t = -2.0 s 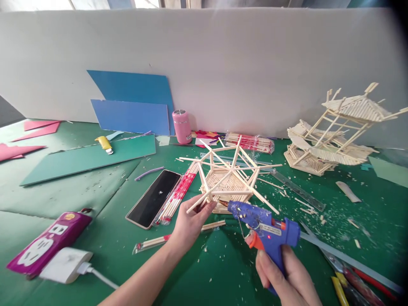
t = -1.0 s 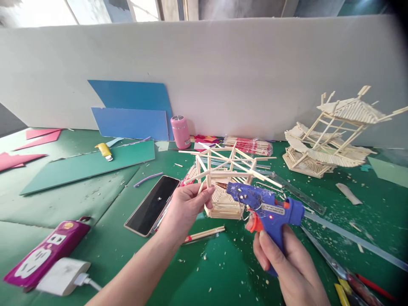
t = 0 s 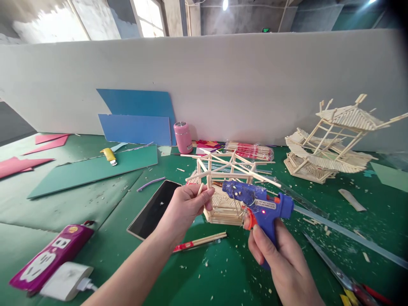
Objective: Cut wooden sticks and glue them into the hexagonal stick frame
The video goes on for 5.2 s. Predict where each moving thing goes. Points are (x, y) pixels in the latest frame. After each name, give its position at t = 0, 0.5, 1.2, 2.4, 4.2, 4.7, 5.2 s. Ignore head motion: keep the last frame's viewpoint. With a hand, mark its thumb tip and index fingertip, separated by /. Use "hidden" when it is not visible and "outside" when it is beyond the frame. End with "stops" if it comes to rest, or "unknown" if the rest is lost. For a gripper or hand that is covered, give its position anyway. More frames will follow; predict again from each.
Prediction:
blue hot glue gun: (261, 204) (261, 204) (260, 205) hidden hidden hidden (364, 248)
right hand: (259, 225)/(253, 236) (256, 224)/(247, 218) (255, 225)/(246, 219) unknown

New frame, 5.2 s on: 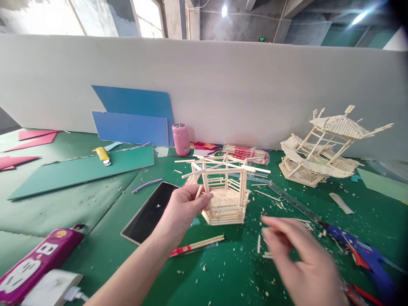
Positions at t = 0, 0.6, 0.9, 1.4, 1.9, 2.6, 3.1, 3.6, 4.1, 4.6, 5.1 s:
short wooden stick: (199, 192) (204, 196) (227, 210) (233, 201) (228, 199) (228, 196) (227, 194) stops
left hand: (214, 194)/(212, 203) (220, 208)/(222, 203) (218, 198)/(220, 211) (217, 198)/(215, 215) (216, 200)/(218, 209) (216, 199)/(216, 213) (217, 200)/(218, 211) (219, 201)/(222, 208) (220, 200)/(225, 204) (217, 198)/(221, 207) (217, 199)/(221, 205)

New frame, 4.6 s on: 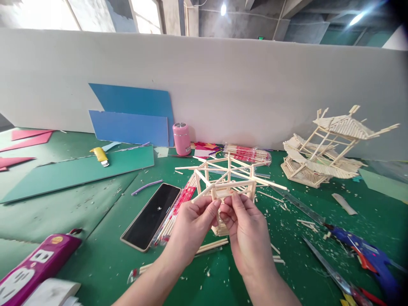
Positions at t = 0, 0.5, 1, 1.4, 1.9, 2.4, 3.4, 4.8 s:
short wooden stick: (231, 195) (231, 196) (230, 195) (229, 195) (230, 195) (230, 196) (228, 194) (224, 187)
left hand: (223, 201)/(227, 211) (222, 202)/(226, 208) (222, 203)/(226, 210) (222, 202)/(226, 211) (222, 202)/(225, 213) (222, 202)/(225, 210) (221, 201)/(223, 210) (212, 188)/(207, 208)
right hand: (233, 192)/(231, 198) (232, 193)/(230, 197) (231, 194)/(229, 198) (230, 193)/(228, 198) (232, 193)/(228, 198) (232, 193)/(229, 198) (226, 192)/(221, 199) (239, 196)/(236, 201)

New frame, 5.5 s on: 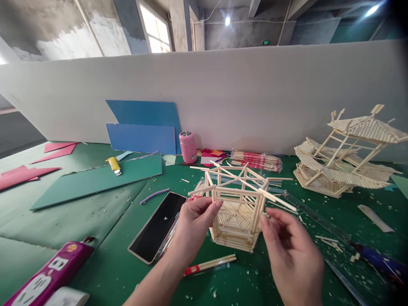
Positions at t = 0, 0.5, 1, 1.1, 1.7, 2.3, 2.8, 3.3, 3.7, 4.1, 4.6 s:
short wooden stick: (237, 200) (249, 215) (249, 218) (250, 219) (250, 220) (248, 219) (242, 213) (238, 203) (230, 192) hidden hidden
left hand: (225, 200)/(223, 220) (242, 222)/(246, 223) (240, 222)/(243, 238) (240, 222)/(240, 241) (240, 225)/(240, 242) (239, 224)/(238, 241) (229, 219)/(234, 230) (226, 212)/(228, 218) (211, 217)/(214, 213) (238, 211)/(244, 199) (239, 209)/(245, 202)
right hand: (258, 223)/(259, 216) (240, 213)/(233, 221) (240, 216)/(237, 229) (241, 217)/(238, 233) (242, 218)/(239, 237) (240, 218)/(237, 236) (248, 234)/(242, 230) (253, 221)/(252, 226) (248, 211)/(251, 227) (247, 214)/(249, 232) (245, 217)/(244, 231)

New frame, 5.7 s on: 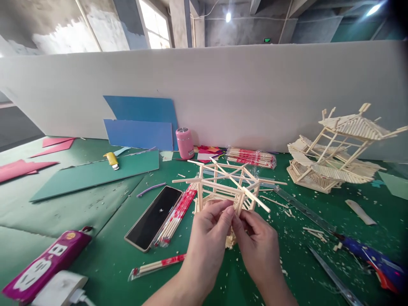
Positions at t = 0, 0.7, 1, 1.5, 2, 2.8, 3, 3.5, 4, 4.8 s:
hexagonal stick frame: (228, 195) (223, 194) (220, 195) (222, 194) (223, 193) (235, 197) stops
left hand: (237, 208)/(242, 205) (228, 201)/(234, 203) (205, 198)/(207, 198) (193, 196)/(190, 189) (202, 184)/(202, 177) (228, 193)/(231, 202) (233, 197)/(237, 198) (232, 201)/(237, 196) (230, 200)/(234, 209) (231, 200)/(235, 206)
right hand: (233, 217)/(236, 232) (226, 207)/(224, 221) (225, 199)/(225, 214) (228, 194)/(232, 213) (231, 193)/(233, 212) (244, 203)/(237, 200) (243, 194)/(237, 196) (237, 186)/(231, 194) (235, 188)/(227, 195) (230, 191)/(227, 197)

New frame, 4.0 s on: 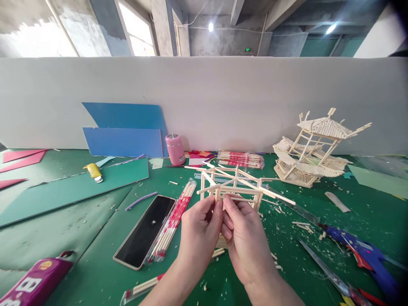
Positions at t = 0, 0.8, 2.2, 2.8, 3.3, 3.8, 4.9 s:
hexagonal stick frame: (231, 200) (231, 199) (226, 204) (230, 202) (230, 202) (224, 204) (235, 207)
short wooden stick: hidden hidden (231, 192) hidden hidden (227, 193) (247, 217)
left hand: (225, 204)/(230, 213) (226, 204)/(230, 210) (219, 199)/(219, 210) (223, 203)/(230, 211) (224, 204)/(233, 210) (215, 199)/(216, 210) (233, 232)/(234, 238)
right hand: (229, 193)/(222, 200) (224, 195)/(222, 202) (237, 206)/(230, 202) (222, 193)/(221, 204) (221, 197)/(221, 213) (241, 208)/(231, 212) (261, 221)/(256, 225)

